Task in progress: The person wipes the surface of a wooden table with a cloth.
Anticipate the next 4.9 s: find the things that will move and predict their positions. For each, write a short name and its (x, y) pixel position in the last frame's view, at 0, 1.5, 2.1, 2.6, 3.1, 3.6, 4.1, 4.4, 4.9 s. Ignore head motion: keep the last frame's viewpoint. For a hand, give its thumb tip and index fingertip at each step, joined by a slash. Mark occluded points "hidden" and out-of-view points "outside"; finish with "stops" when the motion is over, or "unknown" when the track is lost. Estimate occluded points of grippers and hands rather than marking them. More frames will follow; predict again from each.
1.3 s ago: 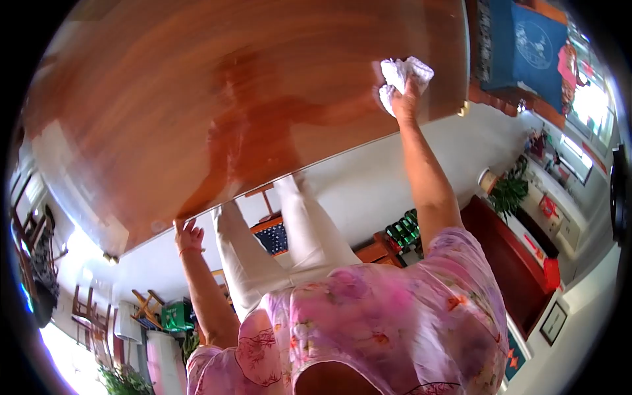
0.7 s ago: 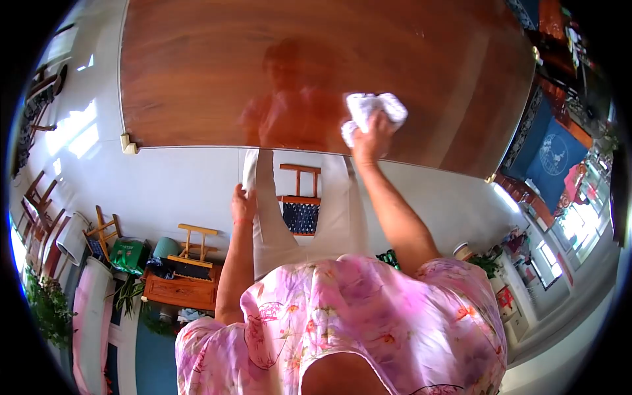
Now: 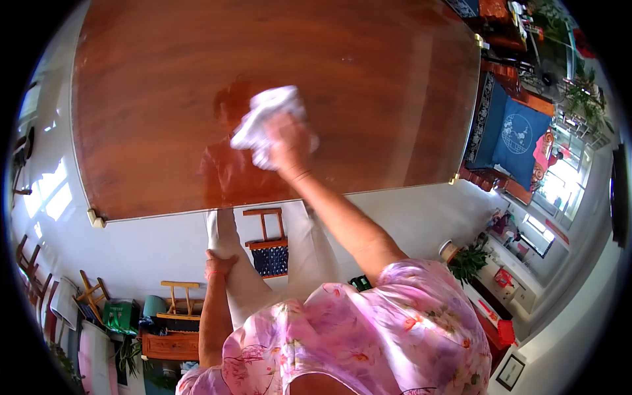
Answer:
white cloth: (271, 122) (424, 144) (366, 41) (136, 59) (201, 70) (394, 86) (174, 61) (225, 66) (418, 127)
right hand: (277, 136)/(274, 123) (421, 136)/(428, 142) (357, 43)/(376, 40) (127, 71)/(129, 66) (197, 81)/(194, 72) (384, 82)/(400, 85) (168, 68)/(167, 57) (222, 77)/(220, 64) (413, 122)/(426, 128)

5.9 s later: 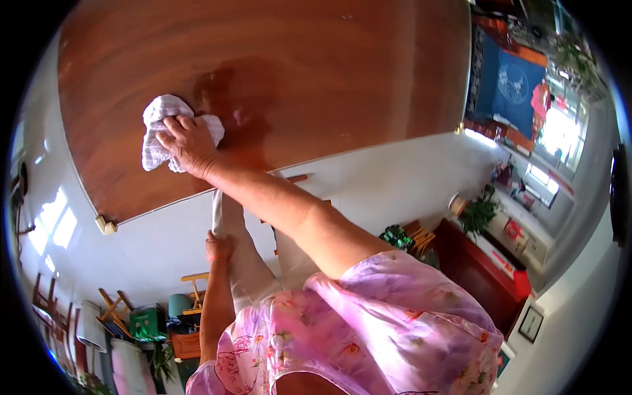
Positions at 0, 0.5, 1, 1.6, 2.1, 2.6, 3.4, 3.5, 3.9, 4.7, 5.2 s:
white cloth: (176, 131) (402, 100) (281, 144) (426, 134) (429, 99) (357, 188) (403, 126) (390, 127) (303, 137) (168, 170) (259, 89)
left hand: (227, 233)/(206, 230) (168, 196)/(177, 196) (167, 196)/(178, 196) (165, 197)/(176, 197) (166, 198)/(174, 201) (166, 199)/(174, 200) (169, 198)/(178, 200) (168, 198)/(179, 200) (169, 202)/(178, 201) (110, 228)/(115, 226) (173, 249)/(174, 248)
right hand: (172, 141)/(167, 129) (394, 99)/(408, 92) (271, 161)/(285, 139) (426, 129)/(432, 131) (424, 94)/(429, 94) (366, 189)/(370, 172) (393, 133)/(409, 121) (379, 135)/(397, 122) (294, 152)/(306, 131) (175, 179)/(164, 174) (247, 99)/(269, 80)

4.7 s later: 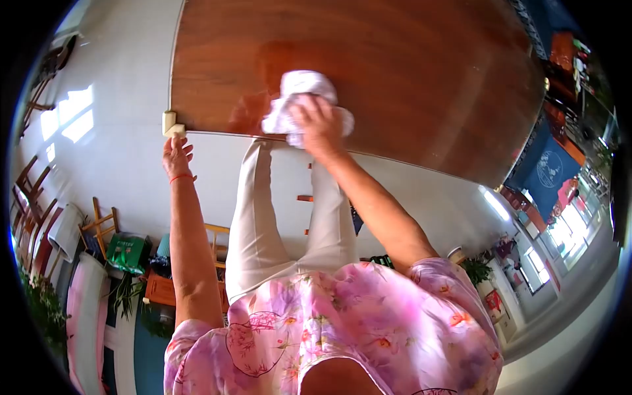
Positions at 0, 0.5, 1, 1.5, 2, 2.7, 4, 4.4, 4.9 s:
white cloth: (306, 106) (408, 88) (244, 108) (423, 124) outside (183, 59) outside (244, 67) (337, 51)
left hand: (175, 133)/(178, 134) (230, 187)/(227, 187) (222, 179)/(224, 179) (170, 134)/(179, 133) stops
right hand: (308, 118)/(300, 107) (393, 89)/(419, 86) (238, 122)/(230, 110) (418, 116)/(435, 125) outside (185, 76)/(169, 68) outside (240, 84)/(229, 79) (343, 73)/(351, 49)

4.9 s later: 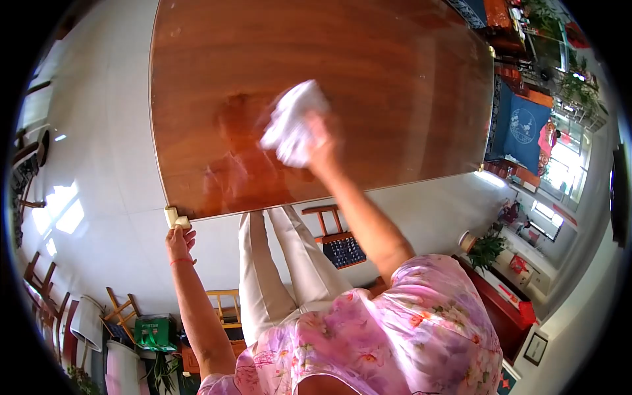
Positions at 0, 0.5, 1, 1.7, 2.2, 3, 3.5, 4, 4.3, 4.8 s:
white cloth: (295, 122) (298, 68) (250, 203) (435, 156) (431, 159) (349, 167) (223, 194) (407, 161) (417, 161) (392, 167)
left hand: (177, 224)/(183, 222) (176, 225)/(183, 224) (172, 224)/(178, 224) (167, 224)/(174, 226) (175, 226)/(180, 224) (178, 218)/(183, 218) (178, 217)/(179, 217) (168, 216)/(171, 216) (166, 218)/(170, 219) (175, 220)/(178, 217)
right hand: (306, 140)/(306, 118) (296, 76)/(293, 67) (254, 221)/(244, 209) (436, 151)/(440, 151) (427, 157)/(439, 153) (336, 175)/(357, 162) (220, 204)/(218, 188) (401, 163)/(417, 156) (412, 158)/(427, 154) (381, 168)/(403, 162)

